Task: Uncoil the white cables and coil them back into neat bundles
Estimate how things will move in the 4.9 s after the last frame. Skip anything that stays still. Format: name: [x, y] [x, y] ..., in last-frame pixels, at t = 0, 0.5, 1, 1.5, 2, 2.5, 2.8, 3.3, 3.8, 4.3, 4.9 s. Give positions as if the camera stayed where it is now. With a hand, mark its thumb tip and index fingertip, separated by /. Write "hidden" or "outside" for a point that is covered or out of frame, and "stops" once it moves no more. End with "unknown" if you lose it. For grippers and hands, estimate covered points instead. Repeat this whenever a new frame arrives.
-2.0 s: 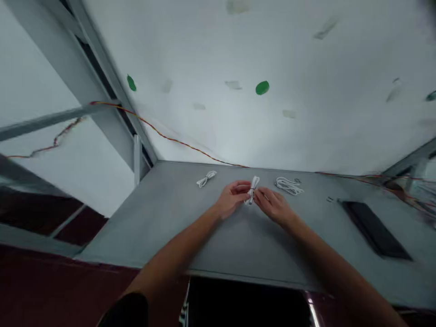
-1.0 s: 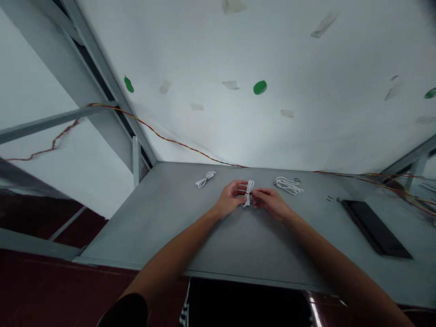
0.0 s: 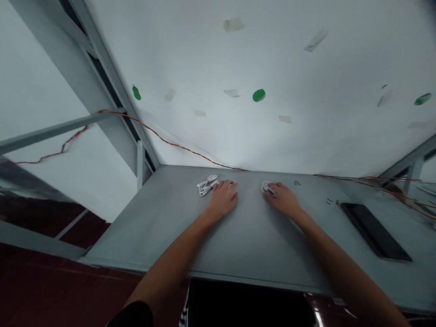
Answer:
white cable: [268, 188] [249, 195] [247, 197] [252, 196] [256, 195] [253, 188] [254, 189] [257, 187] [253, 189] [253, 190] [249, 195]
left hand: [235, 194]/[238, 186] [240, 198]/[242, 191] [239, 198]/[239, 193] [242, 201]/[245, 196] [241, 199]/[242, 200] [241, 189]/[236, 187] [238, 185]/[230, 187] [235, 181]/[232, 179] [233, 180]/[231, 180] [236, 182]/[235, 182] [236, 183]/[236, 183]
right hand: [265, 192]/[265, 188] [258, 197]/[257, 196] [247, 201]/[248, 207] [258, 199]/[253, 196] [265, 197]/[263, 198] [263, 190]/[262, 192] [257, 188]/[259, 187] [260, 186]/[262, 184] [258, 188]/[258, 191] [256, 195]/[256, 189] [257, 192]/[259, 200]

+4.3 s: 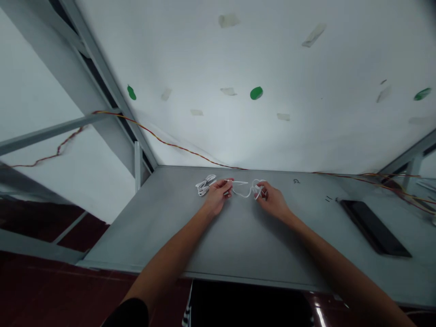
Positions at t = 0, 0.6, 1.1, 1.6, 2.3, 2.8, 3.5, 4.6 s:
white cable: [251, 189] [248, 194] [248, 195] [249, 193] [250, 199] [248, 200] [253, 213] [253, 212]
left hand: [234, 182]/[234, 181] [235, 182]/[235, 182] [235, 182]/[235, 183] [235, 183]/[235, 183] [250, 201]/[253, 197] [245, 198]/[249, 197] [161, 204]/[159, 204] unknown
right hand: [255, 194]/[255, 188] [256, 191]/[258, 199] [260, 195]/[260, 196] [263, 197]/[252, 187] [253, 194]/[248, 194] [250, 197]/[249, 195] [351, 190]/[356, 197] [258, 202]/[255, 207]

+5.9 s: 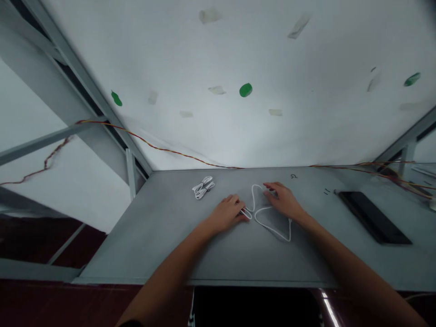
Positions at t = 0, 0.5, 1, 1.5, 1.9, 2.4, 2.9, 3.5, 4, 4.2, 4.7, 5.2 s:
white cable: [260, 213] [256, 212] [252, 209] [252, 216] [248, 217] [236, 212] [230, 204] [227, 200] [235, 205] [245, 207] [248, 205] [253, 216]
left hand: [247, 218]/[244, 212] [242, 203]/[241, 204] [252, 219]/[243, 187] [238, 209]/[241, 211] [244, 216]/[248, 204] [239, 205]/[242, 203] [238, 193]/[236, 192] [228, 186]/[232, 188] [239, 189]/[242, 194] [254, 205]/[253, 198] [255, 214]/[251, 190] [255, 198]/[259, 214]
right hand: [265, 192]/[262, 186] [260, 202]/[257, 201] [260, 202]/[257, 202] [261, 208]/[256, 209] [260, 212]/[256, 214] [255, 222]/[248, 211] [256, 237]/[253, 238] [259, 196]/[258, 208] [261, 196]/[257, 204] [255, 201]/[253, 207] [257, 205]/[250, 196] [256, 208]/[255, 214]

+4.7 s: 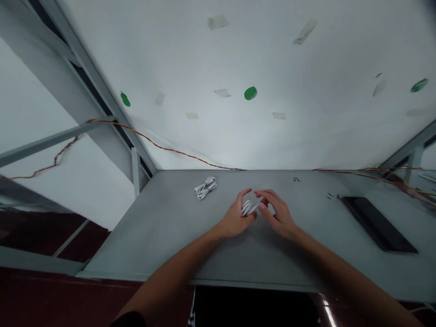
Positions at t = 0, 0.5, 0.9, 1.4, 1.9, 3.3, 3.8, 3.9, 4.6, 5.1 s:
white cable: [249, 206] [255, 217] [256, 210] [252, 207] [255, 212] [252, 208] [248, 196] [246, 194] [254, 200] [253, 198]
black twist tie: [296, 179] [296, 179] [296, 179] [293, 181] [250, 194] [250, 200] hidden hidden hidden [248, 190]
left hand: [257, 215]/[253, 191] [257, 199]/[260, 215] [251, 198]/[253, 220] [250, 199]/[253, 209] [252, 200]/[253, 201] [248, 199]/[246, 205] [242, 188]/[246, 198] [242, 187]/[245, 198] [251, 194]/[250, 198] [251, 195]/[247, 200]
right hand: [259, 206]/[252, 197] [257, 209]/[257, 215] [298, 177]/[298, 178] [296, 181]/[295, 184] [254, 195]/[255, 200] [251, 200]/[252, 205] [245, 202]/[244, 202] [246, 201]/[245, 202] [248, 204]/[249, 204] [250, 202]/[248, 203]

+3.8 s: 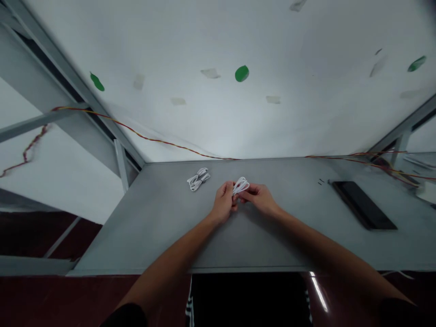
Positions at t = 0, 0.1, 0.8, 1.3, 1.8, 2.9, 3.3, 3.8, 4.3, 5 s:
left hand: [235, 178]/[239, 188] [234, 178]/[238, 188] [243, 185]/[243, 188] [243, 185]/[240, 190] [243, 184]/[241, 186] [238, 181]/[237, 192] [241, 185]/[243, 194] [238, 196]/[243, 198] [246, 191]/[248, 194] [246, 189]/[245, 190]
right hand: [238, 192]/[238, 193] [239, 191]/[238, 193] [241, 194]/[242, 194] [242, 192]/[241, 193] [240, 190]/[242, 194] [246, 195]/[233, 185] [247, 194]/[235, 187] [244, 196]/[236, 194] [246, 192]/[240, 194] [246, 185]/[243, 186]

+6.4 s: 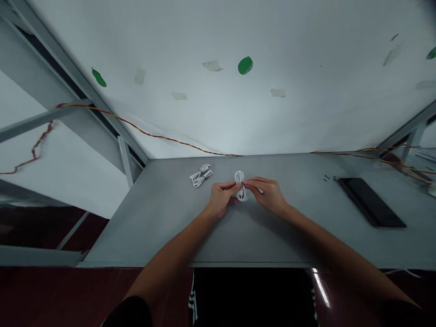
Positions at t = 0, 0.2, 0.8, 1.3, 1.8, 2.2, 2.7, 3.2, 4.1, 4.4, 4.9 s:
left hand: [243, 183]/[243, 185] [244, 183]/[243, 185] [245, 186]/[245, 187] [246, 187]/[244, 189] [246, 191]/[247, 188] [243, 192]/[244, 194] [248, 189]/[250, 192] [247, 190]/[248, 184] [247, 193]/[249, 189] [250, 196]/[245, 175] [246, 187]/[245, 190]
right hand: [246, 185]/[240, 186] [243, 184]/[242, 183] [242, 188]/[247, 194] [244, 189]/[245, 192] [246, 187]/[249, 193] [243, 188]/[246, 196] [246, 188]/[245, 196] [248, 189]/[249, 196] [246, 192]/[255, 199] stops

